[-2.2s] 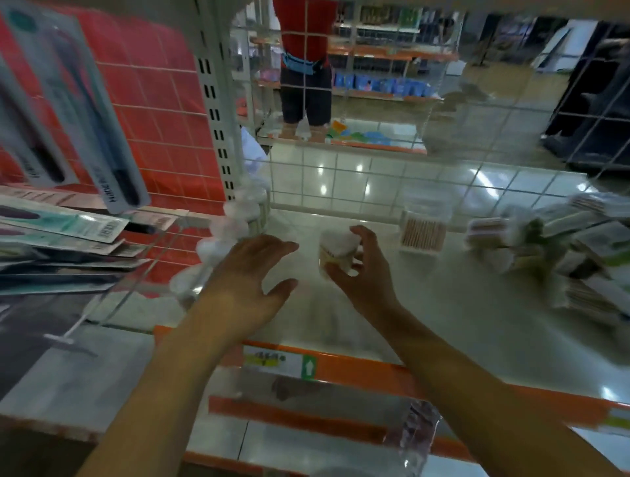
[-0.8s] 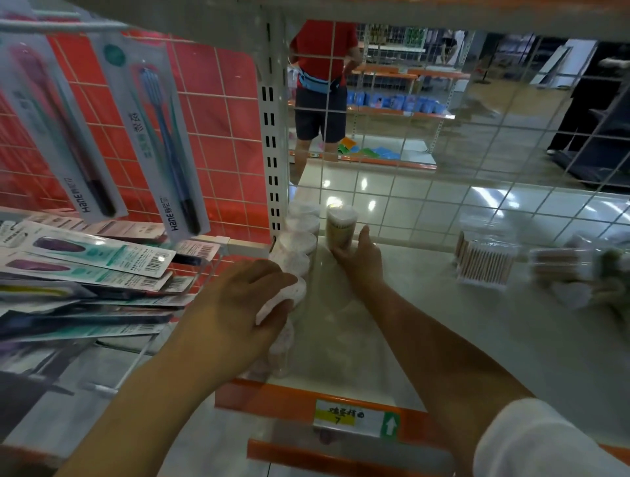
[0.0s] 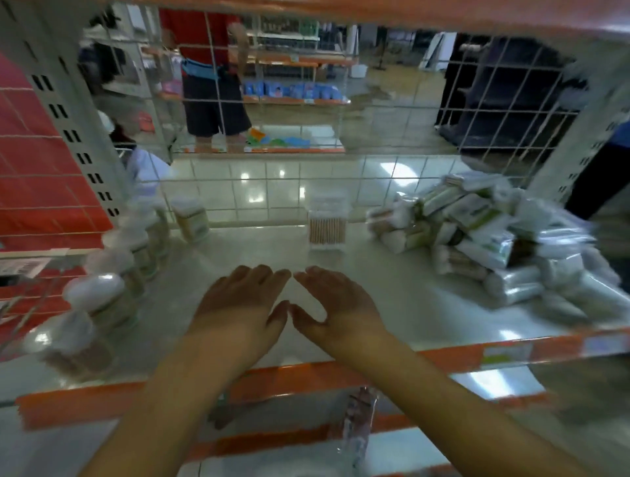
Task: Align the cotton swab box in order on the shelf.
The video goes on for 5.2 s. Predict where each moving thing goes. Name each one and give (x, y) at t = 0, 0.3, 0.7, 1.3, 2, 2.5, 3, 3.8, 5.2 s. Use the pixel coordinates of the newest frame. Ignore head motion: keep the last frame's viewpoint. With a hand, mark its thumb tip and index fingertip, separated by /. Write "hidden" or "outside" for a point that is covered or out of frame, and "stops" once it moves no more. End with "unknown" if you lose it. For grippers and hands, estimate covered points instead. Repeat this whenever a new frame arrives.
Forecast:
flat green-label cotton swab bag: (470, 211) (470, 211) (470, 211) (461, 211) (467, 210) (474, 253) (441, 287) (457, 259) (426, 268)
left hand: (285, 306)/(280, 288) (383, 302)/(367, 279) (456, 277)/(445, 252) (455, 228)/(441, 229) (458, 256)/(461, 247) (485, 282)/(473, 269) (456, 273)/(446, 255) (451, 276)/(442, 265) (419, 303)/(409, 285)
right hand: (285, 304)/(290, 266) (381, 307)/(374, 280) (468, 278)/(457, 261) (458, 232)/(474, 202) (482, 221)/(483, 197) (482, 267)/(493, 252) (461, 285)/(464, 265) (480, 269)/(492, 264) (427, 268)/(431, 259)

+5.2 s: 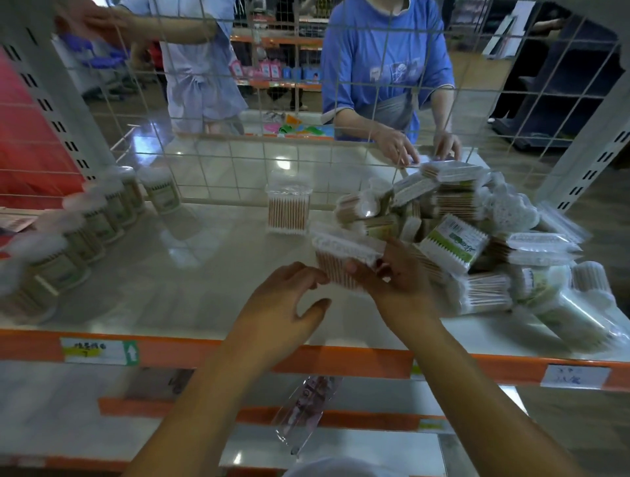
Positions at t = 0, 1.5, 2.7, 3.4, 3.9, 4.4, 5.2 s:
flat green-label cotton swab bag: (345, 258) (284, 217) stops
heart-shaped cotton swab tub: (577, 320) (577, 320) (577, 320) (579, 322) (591, 305) (474, 289) (440, 269)
left hand: (332, 294)/(332, 275) (240, 260)/(241, 236) (471, 333)/(450, 317) (508, 344)/(499, 334) (526, 345)/(535, 303) (494, 333)/(472, 280) (440, 301)/(410, 234)
right hand: (342, 258)/(351, 249) (283, 216)/(292, 204) (494, 334)/(490, 319) (544, 332)/(575, 293) (552, 301)/(584, 282) (539, 297)/(489, 270) (477, 275)/(436, 250)

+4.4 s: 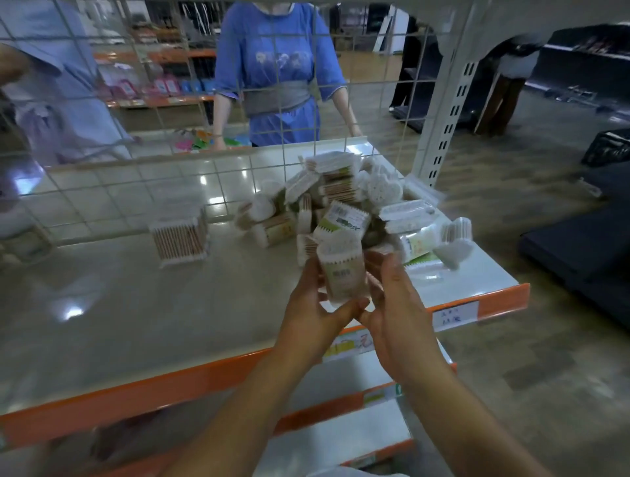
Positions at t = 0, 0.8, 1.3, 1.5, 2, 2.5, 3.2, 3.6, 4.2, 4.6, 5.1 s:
heart-shaped cotton swab tub: (342, 266) (297, 255) (213, 280) (185, 286) (59, 322) (2, 274) (5, 248) (6, 249) (11, 257) stops
left hand: (370, 300)/(345, 258) (301, 285)/(267, 229) (216, 302)/(201, 257) (176, 307)/(158, 269) outside outside outside outside outside (7, 363)/(36, 356) (190, 329)/(193, 314)
right hand: (386, 259)/(358, 245) (322, 253)/(303, 238) (205, 317)/(215, 237) (182, 311)/(184, 256) (42, 346)/(45, 296) outside/(5, 248) outside outside outside (61, 347)/(92, 331) (220, 312)/(227, 302)

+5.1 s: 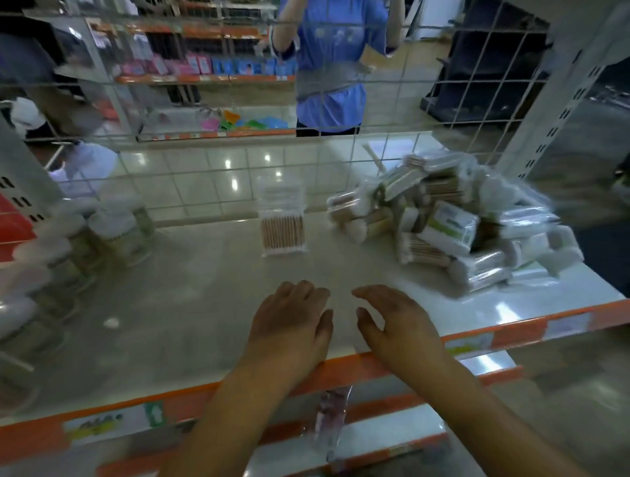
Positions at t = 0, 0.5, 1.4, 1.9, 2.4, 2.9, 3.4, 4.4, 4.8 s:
flat green-label cotton swab bag: (525, 216) (525, 216) (504, 226) (505, 227) (494, 227) (506, 230) (511, 221) (522, 242) (502, 235)
green-label swab bag with barcode: (449, 229) (449, 229) (454, 221) (447, 225) (440, 228) (428, 241) (426, 244) hidden hidden
left hand: (327, 323)/(323, 308) (447, 289)/(435, 287) (495, 246)/(479, 234) (477, 257)/(470, 240) (473, 261)/(464, 246) (463, 258)/(459, 243) (462, 260)/(457, 240) (495, 255)/(491, 238) (484, 250)/(483, 231)
right hand: (356, 308)/(350, 297) (493, 279)/(477, 273) (495, 235)/(496, 213) (506, 236)/(498, 214) (498, 239)/(497, 214) (508, 240)/(499, 222) (503, 228)/(502, 208) (525, 228)/(539, 203) (506, 243)/(528, 235)

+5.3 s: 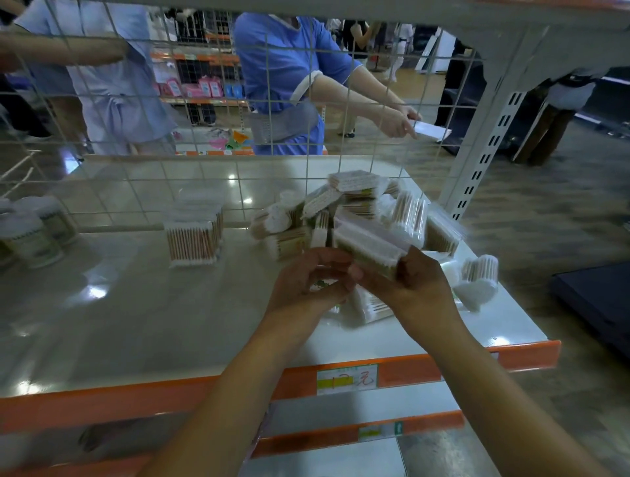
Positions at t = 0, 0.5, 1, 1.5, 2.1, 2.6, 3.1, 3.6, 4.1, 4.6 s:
flat green-label cotton swab bag: (369, 246) (367, 260) (306, 263) (183, 276) (188, 250) stops
left hand: (357, 286)/(352, 261) (343, 272)/(332, 248) (293, 277)/(285, 253) (185, 301)/(191, 276) (118, 316)/(126, 295) (130, 303)/(135, 283) (201, 268)/(201, 245) (311, 266)/(317, 237) (366, 251)/(367, 229) (379, 235)/(378, 216)
right hand: (351, 267)/(360, 235) (368, 262)/(366, 245) (312, 261)/(339, 238) (197, 273)/(193, 261) (200, 244)/(202, 237) (195, 265)/(206, 248) (216, 258)/(233, 226) (317, 258)/(317, 225) (409, 232)/(400, 221) (399, 226)/(416, 183)

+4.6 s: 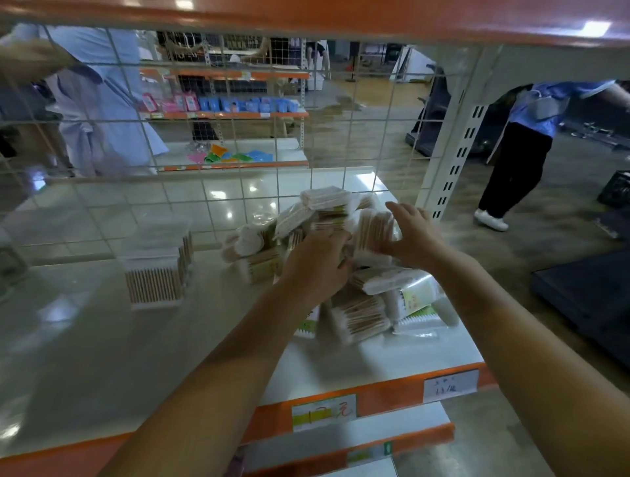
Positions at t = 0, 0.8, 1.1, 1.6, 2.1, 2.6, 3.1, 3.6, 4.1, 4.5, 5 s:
heart-shaped cotton swab tub: (373, 236) (370, 235) (356, 247) (337, 281) (343, 276) (342, 278) (286, 275) (145, 311) (47, 315) outside outside
left hand: (352, 255)/(351, 235) (338, 272)/(334, 248) (346, 284)/(334, 245) (350, 319)/(334, 269) (330, 312)/(326, 278) (338, 323)/(331, 285) (283, 322)/(288, 270) (133, 322)/(129, 242) outside outside outside
right hand: (374, 243)/(388, 198) (375, 235)/(378, 195) (356, 247)/(365, 208) (337, 283)/(343, 243) (363, 271)/(360, 266) (340, 279)/(339, 261) (299, 281)/(305, 256) (124, 335)/(180, 246) (3, 349)/(35, 275) outside outside

